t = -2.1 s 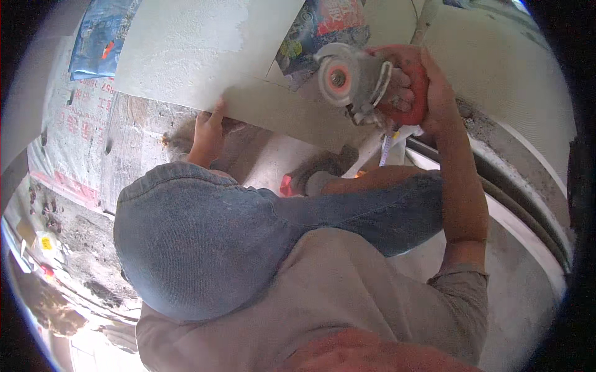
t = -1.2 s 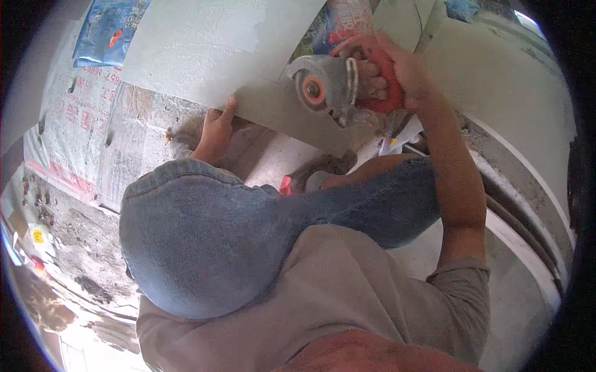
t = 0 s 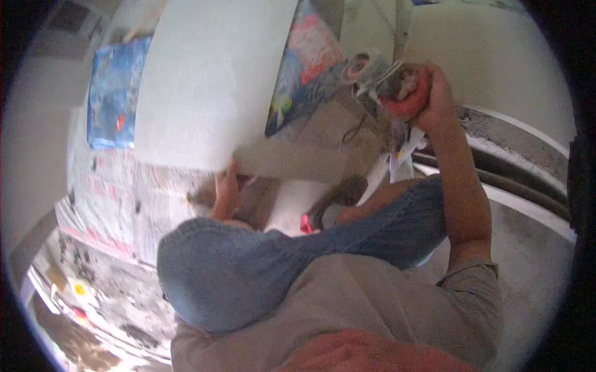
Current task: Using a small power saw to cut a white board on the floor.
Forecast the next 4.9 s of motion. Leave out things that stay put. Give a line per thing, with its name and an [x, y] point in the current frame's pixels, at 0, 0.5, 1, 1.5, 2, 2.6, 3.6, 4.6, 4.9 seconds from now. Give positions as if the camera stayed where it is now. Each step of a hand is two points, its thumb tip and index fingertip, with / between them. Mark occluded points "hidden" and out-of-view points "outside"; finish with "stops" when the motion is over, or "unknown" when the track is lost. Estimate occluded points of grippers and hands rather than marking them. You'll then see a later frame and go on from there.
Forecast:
small power saw with red handle: [386, 84] [360, 104] [355, 152] [414, 173] [409, 132] [370, 89] [359, 64] stops
large white L-shaped board: [214, 79] outside outside outside outside outside [206, 69] [262, 47] [274, 41]
left hand: [239, 160]/[243, 157] [221, 198]/[219, 188] [273, 342]/[269, 329] outside/[291, 369] [279, 281]/[276, 281] [380, 224]/[375, 227] [253, 203]/[262, 208] [321, 174]/[323, 185] [341, 162]/[340, 177]
right hand: [429, 62]/[409, 66] [410, 76]/[403, 80] [443, 125]/[430, 126] [501, 166]/[498, 161] [477, 98]/[459, 98] [417, 58]/[398, 51] [355, 83]/[353, 85] [303, 10]/[303, 13] [315, 16]/[315, 20]

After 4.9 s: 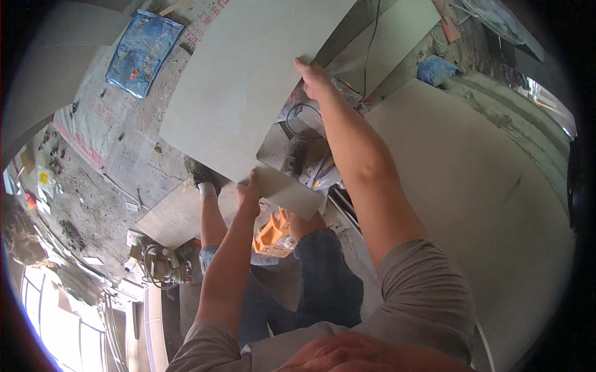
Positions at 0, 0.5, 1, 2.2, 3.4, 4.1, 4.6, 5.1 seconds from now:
large white L-shaped board: [250, 74] [263, 83] [265, 86] [203, 128] [225, 120] [254, 91] [289, 55] [293, 51]
left hand: [254, 170]/[255, 178] [261, 183]/[266, 190] [254, 209]/[260, 214] [232, 229]/[223, 223] [228, 232]/[238, 234] [270, 146]/[249, 111] [265, 149]/[253, 114] [264, 151]/[252, 117]
right hand: [297, 61]/[299, 61] [302, 73]/[303, 74] [293, 101]/[295, 98] [274, 119]/[279, 121] [279, 101]/[286, 107] [280, 89]/[286, 97] [362, 18]/[366, 18] [390, 35]/[389, 38]

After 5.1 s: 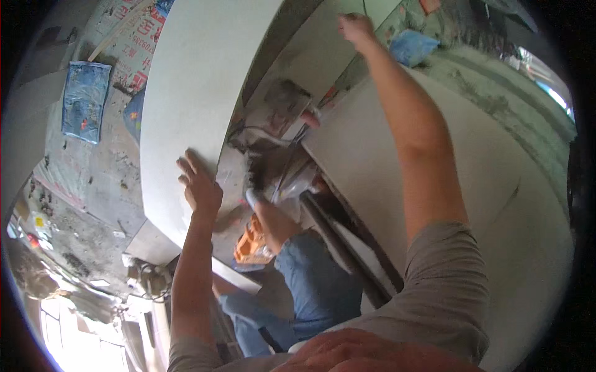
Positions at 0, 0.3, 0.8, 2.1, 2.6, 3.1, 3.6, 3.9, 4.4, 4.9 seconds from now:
small power saw with red handle: [289, 104] [289, 104] [289, 104] [292, 110] [386, 191] [391, 172] [439, 213] [452, 243] [437, 354] [442, 370]
large white L-shaped board: [194, 84] [183, 95] [187, 97] [138, 95] [166, 45] [177, 46] [193, 35] [188, 39] [188, 41] [192, 44]
left hand: [213, 177]/[193, 145] [191, 184]/[174, 147] [165, 181]/[163, 140] [125, 102]/[114, 101] [147, 92]/[141, 89] [156, 102]/[150, 96] [164, 127]/[158, 109] [158, 118]/[155, 107] [166, 113]/[162, 103] [167, 105]/[167, 97]
right hand: [357, 15]/[358, 18] [231, 2]/[249, 9] [245, 12]/[254, 14] [313, 112]/[308, 106] [435, 194]/[405, 174] [442, 179]/[409, 157] [483, 207]/[467, 196] [491, 240]/[467, 221] [485, 336]/[462, 330] [502, 341]/[476, 348]

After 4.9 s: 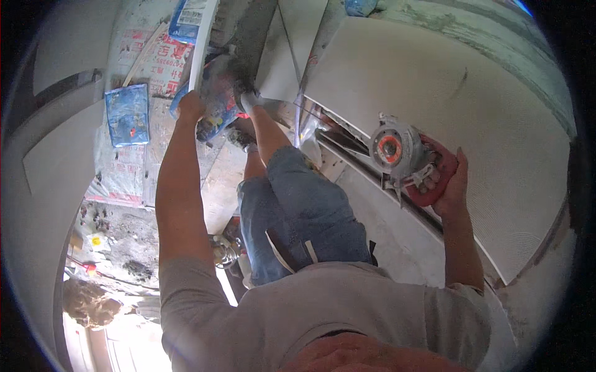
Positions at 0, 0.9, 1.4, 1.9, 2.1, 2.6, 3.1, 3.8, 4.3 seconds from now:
small power saw with red handle: [410, 160] [406, 157] [363, 65] [327, 57] [323, 62] [340, 66] [328, 120] [329, 1] outside
large white L-shaped board: [198, 60] [202, 54] [207, 57] [210, 55] [211, 58] [200, 58] [206, 59] [228, 40] [234, 37]
left hand: [198, 102]/[194, 97] [203, 98]/[199, 94] [209, 113]/[200, 102] [210, 120]/[199, 106] [212, 122]/[201, 109] [200, 126]/[192, 111] [205, 127]/[194, 107] [234, 122]/[218, 96] [248, 110]/[219, 94]
right hand: [464, 145]/[435, 148] [471, 145]/[434, 144] [404, 52]/[373, 50] [360, 41]/[335, 44] [353, 46]/[329, 50] [376, 64]/[354, 60] [375, 122]/[347, 110] outside outside

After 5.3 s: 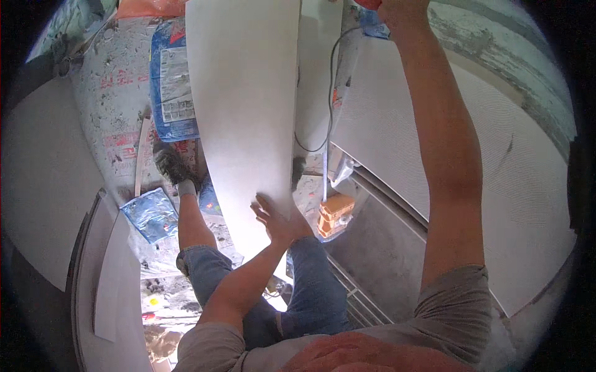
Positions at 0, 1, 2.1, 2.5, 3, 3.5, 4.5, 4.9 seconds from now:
small power saw with red handle: [369, 3] [357, 2] [357, 1] outside outside outside [362, 1] [361, 2]

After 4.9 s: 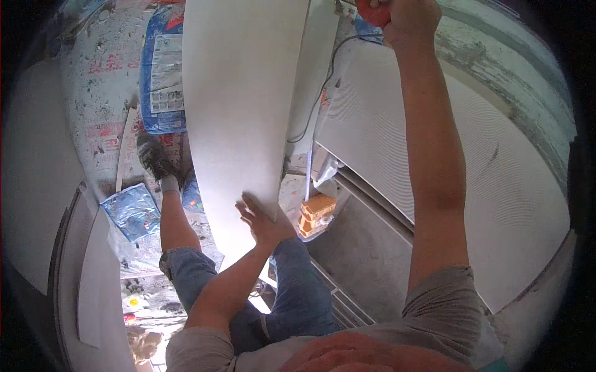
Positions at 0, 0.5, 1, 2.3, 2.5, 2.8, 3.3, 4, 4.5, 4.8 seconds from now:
small power saw with red handle: [375, 7] [372, 7] [373, 9] [369, 15] [371, 17] [369, 19] [366, 23] [366, 28] [367, 31] [365, 34]
right hand: outside outside outside outside [389, 5]/outside [388, 9]/[388, 2] [388, 16]/outside [404, 32]/[403, 29] [387, 29]/[389, 23] [387, 29]/[382, 10]

